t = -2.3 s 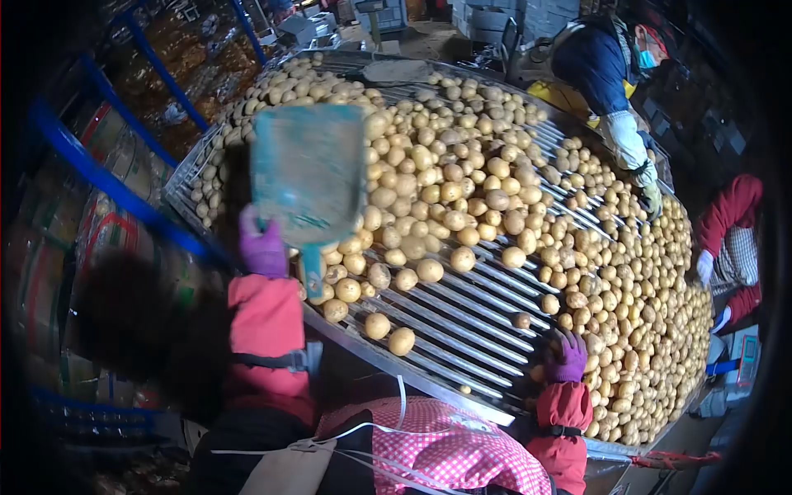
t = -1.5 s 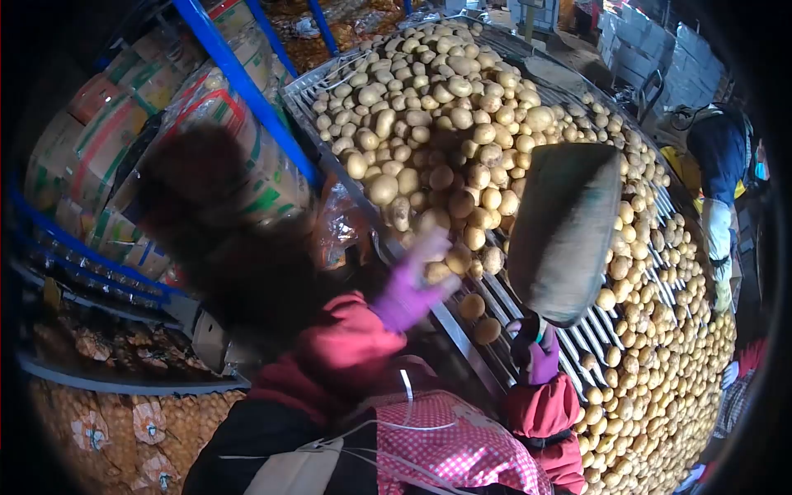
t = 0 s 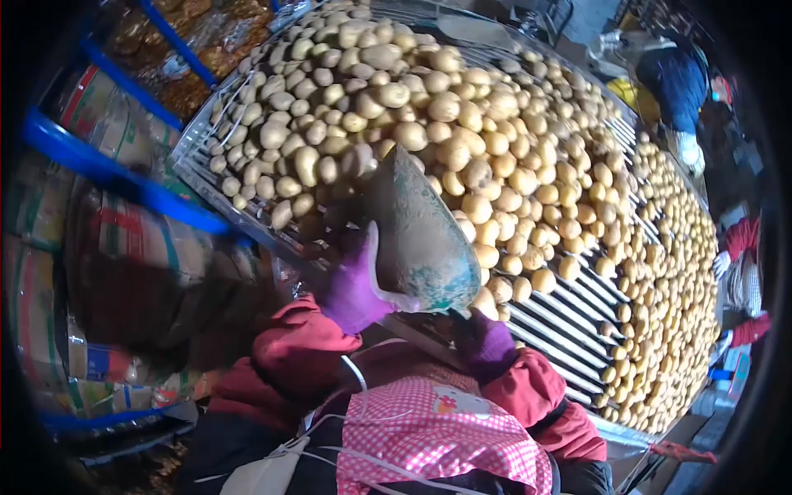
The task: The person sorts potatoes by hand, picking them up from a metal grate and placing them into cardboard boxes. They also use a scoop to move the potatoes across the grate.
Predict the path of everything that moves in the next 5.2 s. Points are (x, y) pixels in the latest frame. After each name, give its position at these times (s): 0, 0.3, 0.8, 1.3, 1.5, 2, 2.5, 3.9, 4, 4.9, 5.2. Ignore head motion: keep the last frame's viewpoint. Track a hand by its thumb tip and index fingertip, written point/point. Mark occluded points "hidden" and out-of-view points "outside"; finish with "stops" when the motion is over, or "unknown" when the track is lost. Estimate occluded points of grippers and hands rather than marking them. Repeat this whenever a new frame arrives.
green plastic scoop: (423, 241) (542, 257) (574, 264) (269, 190) (284, 193) (418, 239) (637, 285) (294, 201) (306, 215) (590, 274) (667, 306)
left hand: (416, 309)/(370, 224) (526, 329)/(509, 241) (553, 343)/(538, 275) (272, 224)/(229, 195) (279, 223)/(245, 187) (438, 290)/(389, 216) (614, 335)/(621, 265) (306, 236)/(258, 185) (326, 257)/(273, 200) (578, 332)/(590, 271) (629, 353)/(655, 297)
right hand: (453, 328)/(458, 315) (539, 347)/(545, 332) (557, 356)/(553, 347) (326, 244)/(331, 229) (335, 247)/(344, 233) (456, 317)/(472, 301) (605, 358)/(608, 355) (316, 250)/(326, 251) (343, 257)/(351, 259) (584, 351)/(595, 353) (635, 379)/(635, 380)

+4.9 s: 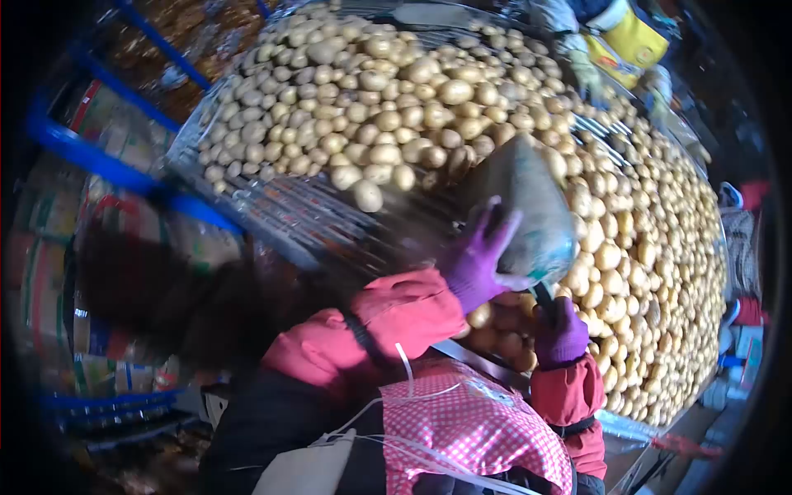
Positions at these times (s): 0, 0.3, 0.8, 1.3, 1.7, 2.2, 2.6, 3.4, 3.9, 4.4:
green plastic scoop: (526, 217) (635, 251) (303, 212) (334, 216) stops
yellow potato: hidden hidden hidden (577, 374) (606, 394) outside hidden hidden hidden hidden
left hand: (522, 285)/(517, 208) (585, 308)/(607, 232) (223, 211)/(220, 194) (311, 148)/(278, 110) (584, 351)/(616, 325) (552, 386)/(583, 381) (553, 384)/(583, 375) (590, 469)/(624, 455) (596, 324)/(621, 299) (582, 345)/(611, 324)
right hand: (532, 308)/(548, 312) (615, 352)/(616, 353) (379, 260)/(381, 238) (567, 368)/(588, 363) (614, 395)/(617, 383) outside (615, 415)/(633, 402) outside/(598, 472) (599, 469)/(601, 462) (639, 397)/(615, 388)

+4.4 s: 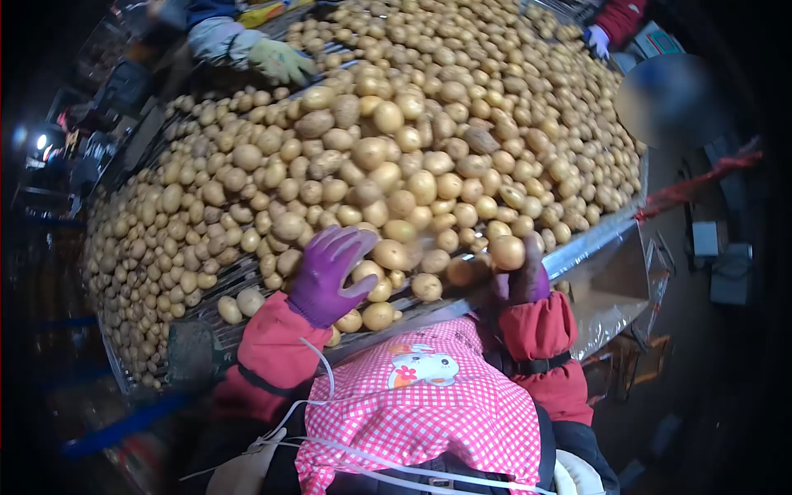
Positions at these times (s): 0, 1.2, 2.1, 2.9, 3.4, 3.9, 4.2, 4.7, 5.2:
yellow potato: (506, 252) (567, 324) hidden hidden hidden hidden hidden hidden hidden
yellow potato: hidden hidden hidden hidden (385, 248) (375, 231) (505, 278) (608, 381) hidden
left hand: (371, 278)/(372, 237) (564, 276)/(556, 265) (553, 288)/(545, 271) (348, 320)/(333, 269) (402, 258)/(406, 234) (365, 240)/(384, 203) (511, 312)/(517, 246) (523, 191)/(511, 160) (441, 206)/(429, 176)
right hand: (533, 233)/(497, 250) (591, 301)/(572, 299) (597, 391)/(599, 385) (403, 275)/(401, 251) (482, 242)/(495, 221) (430, 258)/(448, 230) (517, 288)/(494, 253) (619, 376)/(616, 368) (653, 347)/(650, 336)

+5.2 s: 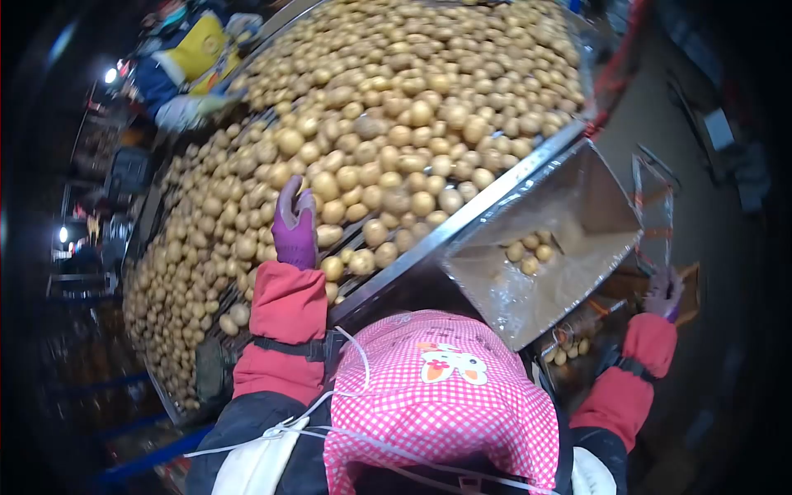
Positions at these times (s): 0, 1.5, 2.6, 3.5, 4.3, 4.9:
yellow potato: hidden (317, 188) (565, 289) hidden hidden hidden
yellow potato: hidden hidden hidden hidden (296, 192) (305, 219)
yellow potato: hidden hidden hidden hidden (288, 142) (306, 192)
left hand: (309, 198)/(296, 178) (331, 203)/(313, 163) (371, 241)/(374, 215) (280, 284)/(259, 253) (296, 156)/(292, 123) (302, 188)/(307, 158)
right hand: (672, 281)/(666, 269) (526, 230)/(499, 226) (577, 273)/(571, 269) (351, 162)/(346, 150) (297, 205)/(294, 182) (305, 188)/(303, 184)

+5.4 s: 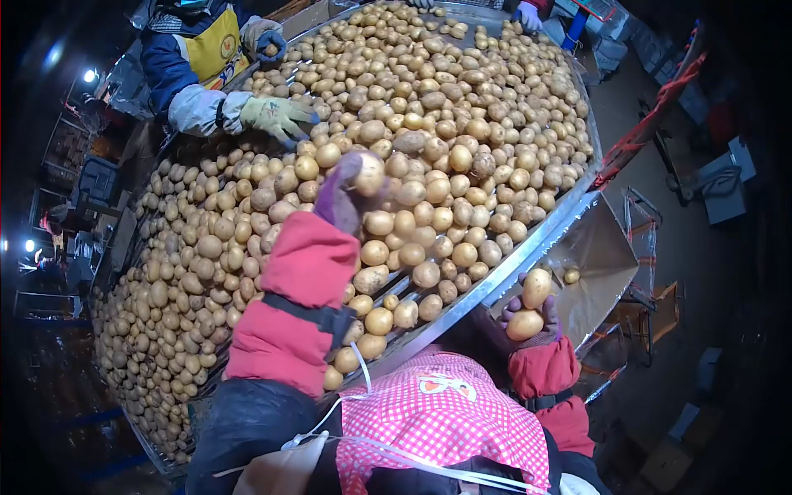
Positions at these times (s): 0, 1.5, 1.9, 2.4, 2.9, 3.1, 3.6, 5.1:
yellow potato: hidden (275, 324) (280, 325) (282, 325) (282, 324) (282, 325) (256, 355) hidden
yellow potato: hidden hidden hidden hidden hidden hidden (427, 151) (656, 347)
left hand: (352, 161)/(371, 157) (260, 358)/(240, 344) (285, 344)/(264, 326) (283, 331)/(266, 308) (285, 332)/(266, 308) (287, 333)/(266, 312) (255, 344)/(238, 328) (306, 250)/(296, 234)
right hand: (556, 296)/(522, 273) (392, 229)/(377, 203) (399, 153)/(397, 126) (349, 128)/(334, 143) (574, 259)/(573, 255) (502, 242)/(505, 222) (425, 168)/(427, 137) (673, 350)/(667, 342)

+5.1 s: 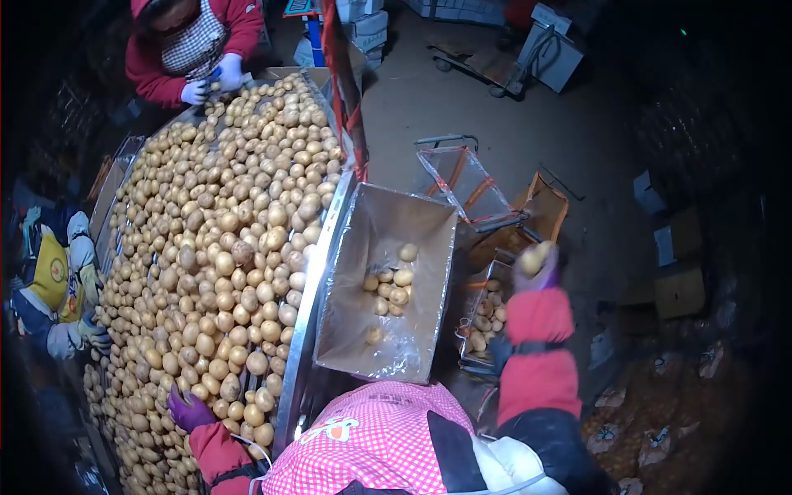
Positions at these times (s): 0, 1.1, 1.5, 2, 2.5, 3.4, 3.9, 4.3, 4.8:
left hand: (184, 392)/(172, 385) (198, 410)/(179, 399) (240, 466)/(215, 452) (235, 448)/(217, 428) (236, 441)/(211, 423) (237, 434)/(210, 418) (227, 444)/(206, 429) (245, 407)/(221, 381) (240, 466)/(211, 450)
right hand: (556, 248)/(544, 245) (532, 333)/(523, 328) (235, 376)/(214, 363) (208, 314)/(196, 306) (231, 390)/(222, 378) (244, 369)/(216, 355) (237, 343)/(225, 344) (337, 273)/(336, 252) (245, 374)/(240, 365)

